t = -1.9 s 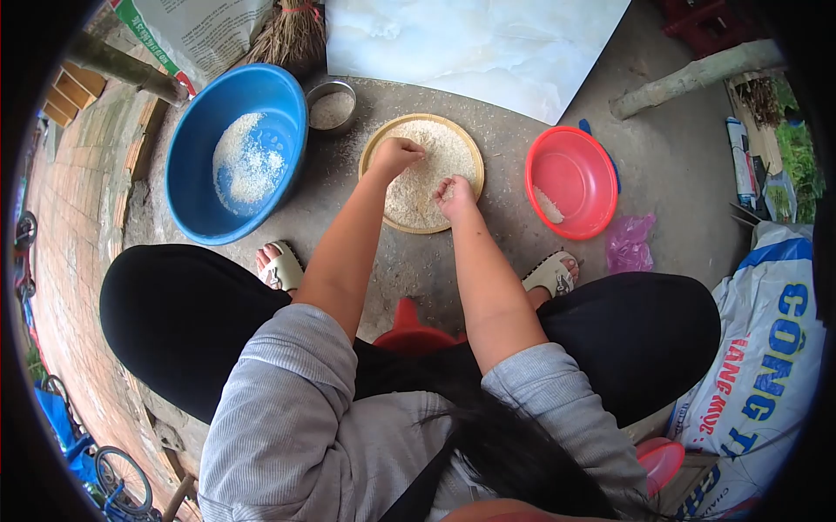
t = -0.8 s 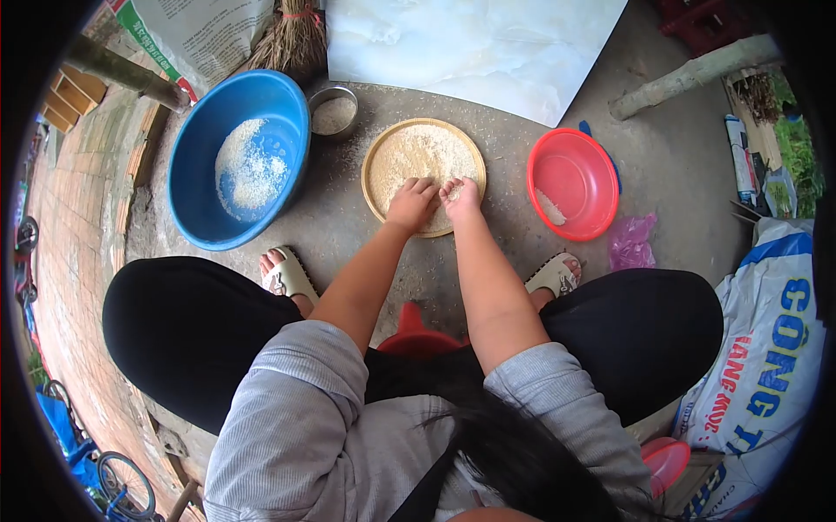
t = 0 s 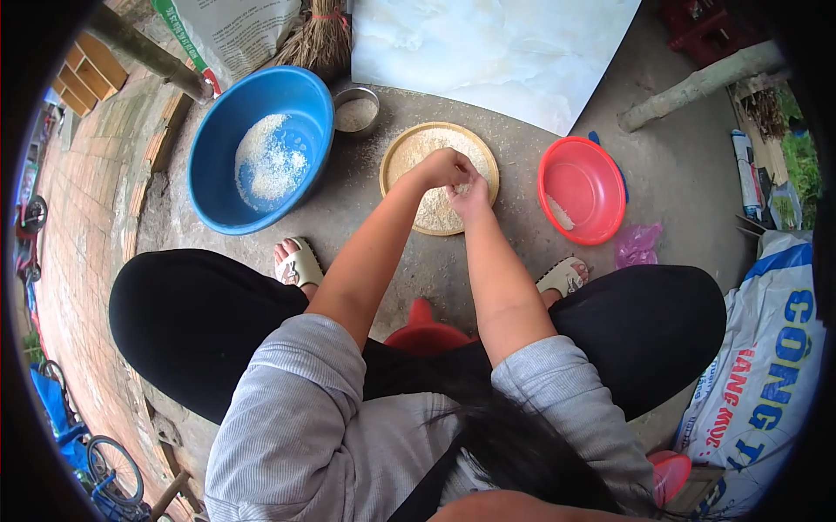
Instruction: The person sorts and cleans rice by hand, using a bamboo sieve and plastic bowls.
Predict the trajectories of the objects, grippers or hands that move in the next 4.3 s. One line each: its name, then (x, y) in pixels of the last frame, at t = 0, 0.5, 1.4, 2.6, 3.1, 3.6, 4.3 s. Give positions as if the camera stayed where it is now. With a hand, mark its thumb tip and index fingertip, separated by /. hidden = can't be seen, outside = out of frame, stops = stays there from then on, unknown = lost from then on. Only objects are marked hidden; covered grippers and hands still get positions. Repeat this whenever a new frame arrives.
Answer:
left hand: (466, 183)/(471, 178) (420, 186)/(420, 175) (452, 161)/(456, 155) (437, 189)/(443, 179) (453, 174)/(454, 158) (444, 164)/(446, 158) (442, 195)/(443, 189)
right hand: (471, 168)/(460, 166) (480, 179)/(471, 177) (470, 168)/(459, 169) (480, 179)/(472, 175) (478, 174)/(469, 168) (477, 180)/(469, 176) (484, 183)/(477, 179)

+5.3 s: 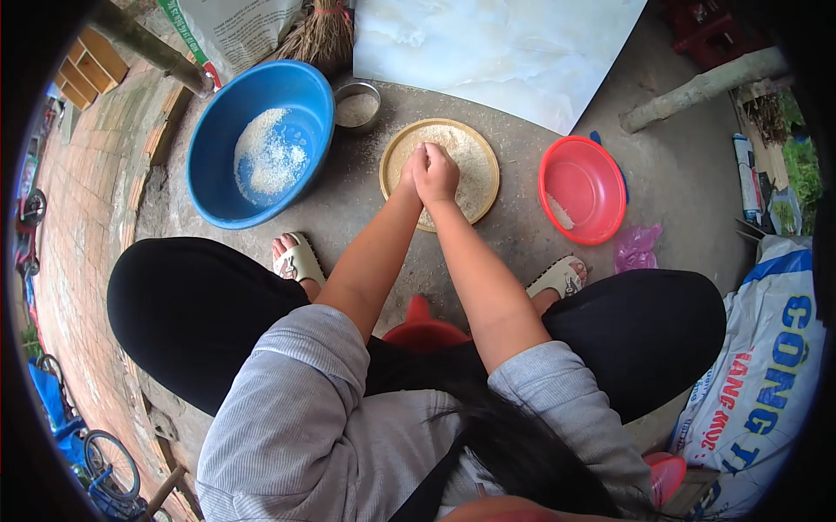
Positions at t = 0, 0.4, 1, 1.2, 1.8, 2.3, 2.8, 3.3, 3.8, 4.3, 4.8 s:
round bamboo sieve with rice: (440, 175) (440, 175) (440, 175) (440, 175) (427, 176) (454, 177) outside (435, 15) (532, 42) (500, 21) (532, 44)
left hand: (418, 142)/(435, 147) (385, 112)/(393, 125) (333, 68)/(334, 76) (390, 131)/(381, 129) (371, 138)/(377, 148) (397, 133)/(398, 137) outside outside outside outside outside
right hand: (420, 147)/(422, 150) (464, 159)/(463, 165) (501, 179)/(501, 183) (498, 182)/(500, 183) (490, 176)/(492, 182) (516, 178)/(512, 190) outside/(569, 11) (563, 7)/(549, 20) (616, 40)/(605, 47) (614, 34)/(605, 45) (616, 57)/(606, 58)

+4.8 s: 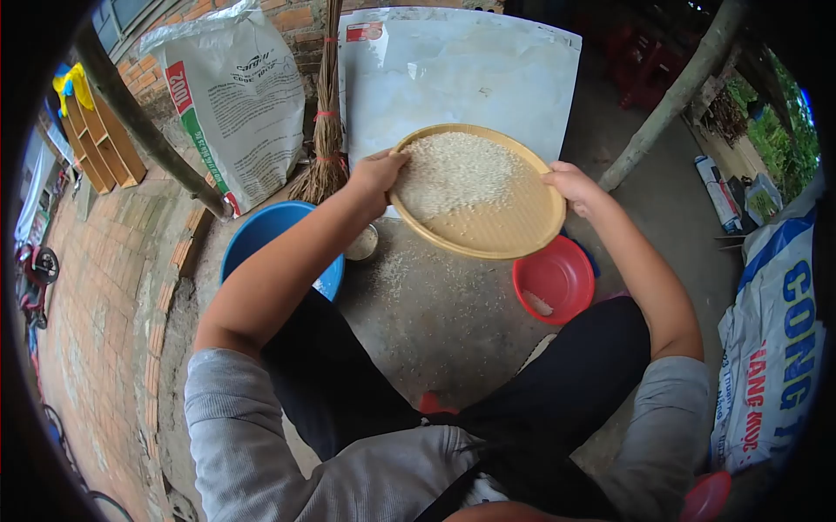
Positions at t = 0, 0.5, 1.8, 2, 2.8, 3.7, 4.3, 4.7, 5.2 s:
round bamboo sieve with rice: (475, 191) (475, 190) (461, 187) (451, 185) (457, 183) (452, 179) (470, 183) (461, 181) (450, 181)
left hand: (405, 153)/(411, 154) (400, 151)/(406, 154) (388, 160)/(395, 161) (379, 149)/(388, 150) (390, 152)/(397, 153) (389, 145)/(395, 147) (404, 152)/(407, 153) (390, 149)/(395, 149) (380, 148)/(387, 151)
right hand: (540, 176)/(535, 177) (539, 174)/(534, 174) (530, 171)/(526, 173) (521, 173)/(518, 174) (523, 166)/(518, 169) (518, 166)/(513, 171) (524, 165)/(515, 175) (527, 163)/(520, 169) (521, 162)/(512, 167)

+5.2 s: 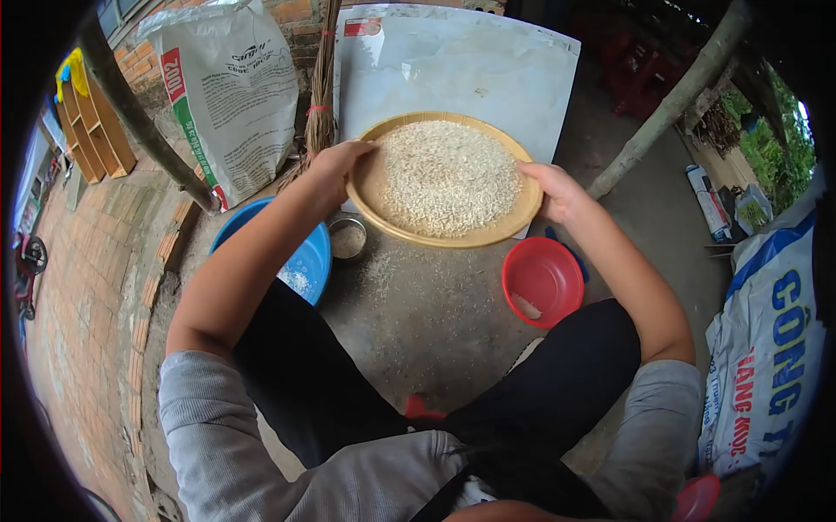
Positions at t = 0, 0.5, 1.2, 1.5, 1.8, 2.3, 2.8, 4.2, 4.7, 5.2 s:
round bamboo sieve with rice: (444, 179) (458, 178) (452, 176) (465, 180) (473, 175) (442, 178) (470, 183) (471, 185) (436, 177) (458, 176)
left hand: (374, 143)/(381, 146) (381, 142)/(390, 146) (379, 139)/(388, 145) (387, 144)/(391, 143) (389, 147)/(395, 144) (374, 143)/(385, 150) (394, 154)/(397, 153) (389, 160)/(394, 159) (367, 149)/(373, 156) (383, 151)/(386, 145)
right hand: (517, 162)/(508, 167) (525, 160)/(514, 166) (529, 162)/(521, 165) (531, 162)/(523, 166) (536, 159)/(523, 164) (522, 174)/(521, 173) (532, 170)/(529, 169) (530, 173)/(530, 173) (523, 171)/(517, 175) (527, 163)/(520, 168)

